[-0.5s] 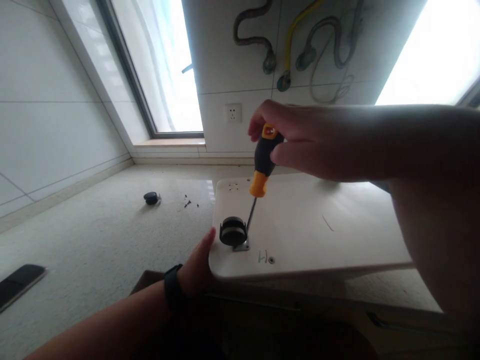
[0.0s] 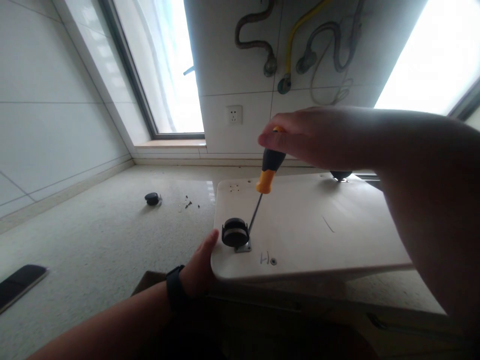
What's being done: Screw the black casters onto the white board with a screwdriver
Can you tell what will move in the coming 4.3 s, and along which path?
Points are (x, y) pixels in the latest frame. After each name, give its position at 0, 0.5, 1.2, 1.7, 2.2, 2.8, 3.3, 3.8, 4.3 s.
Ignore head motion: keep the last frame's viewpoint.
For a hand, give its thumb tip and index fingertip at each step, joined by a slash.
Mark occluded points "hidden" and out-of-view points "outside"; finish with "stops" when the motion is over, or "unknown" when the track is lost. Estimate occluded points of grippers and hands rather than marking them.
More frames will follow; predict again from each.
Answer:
orange and black screwdriver: (265, 180) (260, 184) (256, 184) (267, 185) (262, 184) (260, 182) (267, 187) (262, 187) (256, 187)
right hand: (261, 144)/(268, 143) (254, 150)/(261, 149) (256, 152)/(240, 140) (278, 162)/(260, 146) (255, 162)/(256, 148) (258, 160)/(258, 148) (251, 171)/(281, 159) (249, 171)/(267, 157) (268, 163)/(249, 148)

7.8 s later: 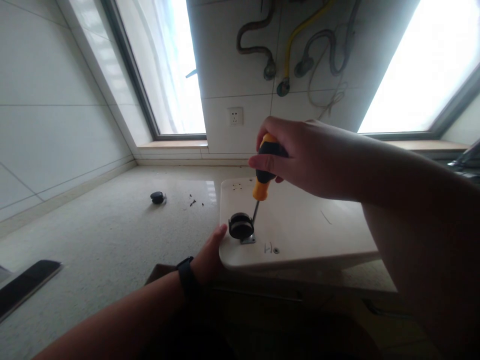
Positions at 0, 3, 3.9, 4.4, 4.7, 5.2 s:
orange and black screwdriver: (262, 184) (337, 230) stops
small dark screw: hidden hidden hidden hidden (214, 202) (240, 230)
left hand: (229, 222)/(242, 225) (199, 208)/(202, 207) (201, 209)/(205, 211) (204, 205)/(204, 207) (212, 203)/(211, 201) (238, 233)/(236, 228)
right hand: (248, 163)/(264, 156) (351, 190)/(351, 195) stops

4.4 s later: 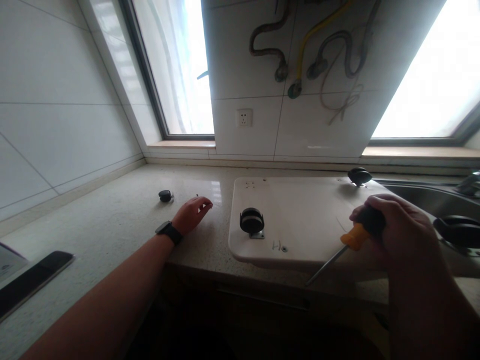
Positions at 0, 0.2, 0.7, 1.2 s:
small dark screw: hidden (223, 202) (251, 233) (263, 239)
left hand: (211, 205)/(212, 207) (221, 204)/(220, 202) (249, 235)/(247, 231) (259, 243)/(258, 239)

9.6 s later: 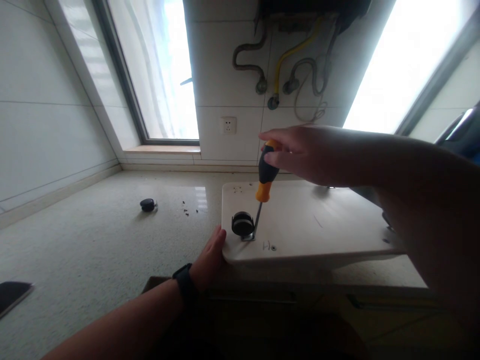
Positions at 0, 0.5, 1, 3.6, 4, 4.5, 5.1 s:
orange and black screwdriver: (264, 188) (275, 193) (272, 195) (273, 195) (270, 192) stops
right hand: (261, 160)/(261, 157) (263, 163)/(293, 166) (285, 173)/(262, 150) (278, 178)/(281, 163) (260, 167)/(279, 165) (254, 170)/(281, 168) (266, 175)/(285, 164)

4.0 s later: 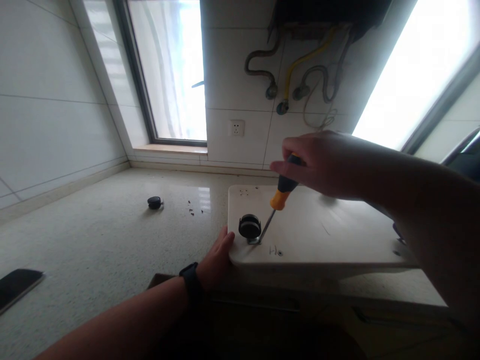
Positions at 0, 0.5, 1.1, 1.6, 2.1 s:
right hand: (272, 171)/(290, 170) (267, 174)/(292, 174) (278, 179)/(297, 169) unknown

